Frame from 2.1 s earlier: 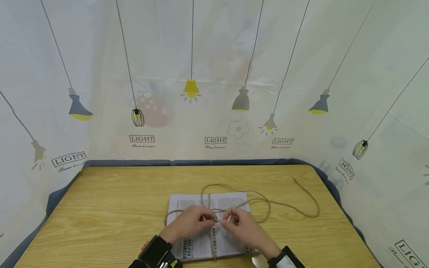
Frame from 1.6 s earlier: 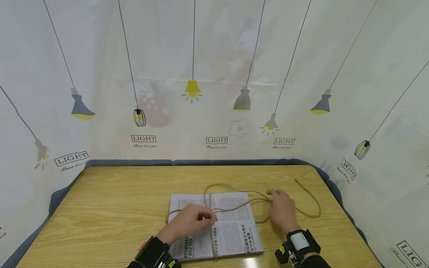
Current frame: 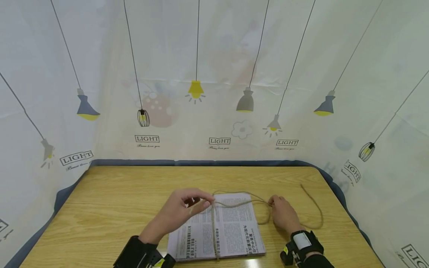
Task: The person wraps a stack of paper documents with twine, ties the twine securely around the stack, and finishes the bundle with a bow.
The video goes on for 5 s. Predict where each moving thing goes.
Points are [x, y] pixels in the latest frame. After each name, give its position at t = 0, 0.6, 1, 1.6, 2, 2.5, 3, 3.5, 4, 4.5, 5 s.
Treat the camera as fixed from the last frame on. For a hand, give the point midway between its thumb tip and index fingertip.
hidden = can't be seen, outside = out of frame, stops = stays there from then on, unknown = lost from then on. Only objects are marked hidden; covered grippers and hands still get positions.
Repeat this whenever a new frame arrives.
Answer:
stack of printed papers: [215, 225] [215, 225] [215, 225] [214, 224] [213, 223] [215, 220] [220, 217] stops
length of brown twine: [219, 204] [216, 204] [215, 207] [213, 215] [212, 213] [213, 210] [216, 209] [218, 207] stops
left hand: [212, 198] [197, 199] [188, 219] [179, 260] [180, 257] [182, 238] [188, 218] [195, 200] [183, 196] [170, 203] [157, 194]
right hand: [270, 201] [271, 198] [264, 192] [246, 188] [247, 190] [254, 202] [262, 218] [256, 234] [252, 220] [252, 199] [260, 184]

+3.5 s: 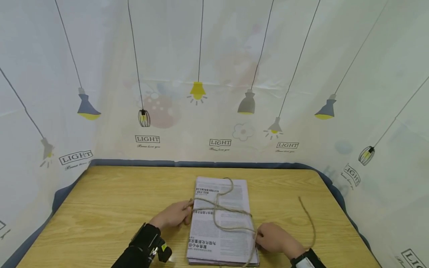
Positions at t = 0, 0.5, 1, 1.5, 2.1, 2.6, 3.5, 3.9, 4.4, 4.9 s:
left hand: [195, 202] [182, 197] [170, 204] [157, 195] [140, 193] [131, 198] [126, 199] [121, 205] [117, 208] [124, 193]
right hand: [256, 236] [252, 223] [253, 201] [261, 186] [276, 186] [282, 190] [285, 195] [287, 200] [287, 204] [285, 193]

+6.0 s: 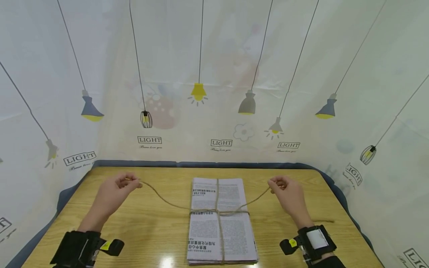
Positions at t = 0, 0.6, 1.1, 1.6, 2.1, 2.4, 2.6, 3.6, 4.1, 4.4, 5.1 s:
left hand: [145, 177] [139, 174] [140, 179] [136, 184] [137, 183] [143, 178] [146, 176] [157, 178] [157, 179] [154, 178] [144, 177]
right hand: [267, 179] [268, 181] [268, 184] [270, 191] [266, 187] [261, 182] [259, 180] [250, 179] [250, 175] [256, 169] [284, 162]

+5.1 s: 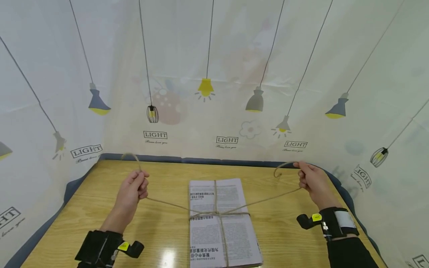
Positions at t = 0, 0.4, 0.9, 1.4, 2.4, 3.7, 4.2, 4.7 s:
left hand: [150, 172] [159, 173] [163, 174] [167, 175] [182, 175] [216, 178] [213, 189] [216, 188]
right hand: [291, 162] [264, 157] [216, 171] [215, 191] [240, 193] [250, 194] [248, 192] [247, 191]

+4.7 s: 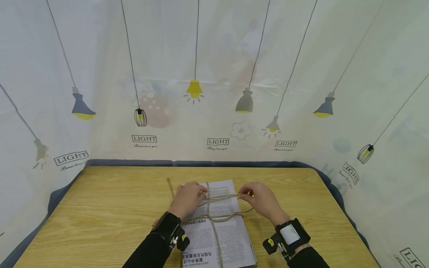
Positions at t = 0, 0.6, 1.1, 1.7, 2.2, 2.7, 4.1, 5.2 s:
left hand: [208, 190] [218, 197] [217, 194] [217, 194] [216, 193] [213, 193] [150, 196] [183, 206]
right hand: [239, 192] [236, 188] [227, 195] [224, 200] [228, 200] [253, 202] [283, 193] [236, 200]

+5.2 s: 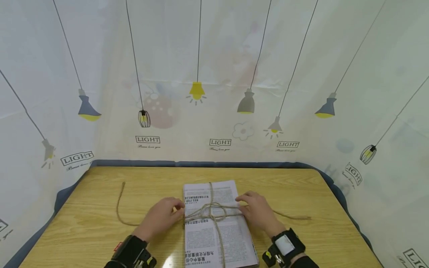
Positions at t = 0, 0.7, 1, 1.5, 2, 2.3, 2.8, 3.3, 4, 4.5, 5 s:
left hand: [186, 206] [198, 198] [195, 193] [190, 191] [186, 195] [181, 198] [174, 201] [167, 204] [165, 208] stops
right hand: [238, 201] [229, 194] [227, 189] [228, 187] [231, 190] [232, 194] [240, 196] [247, 199] [250, 203] stops

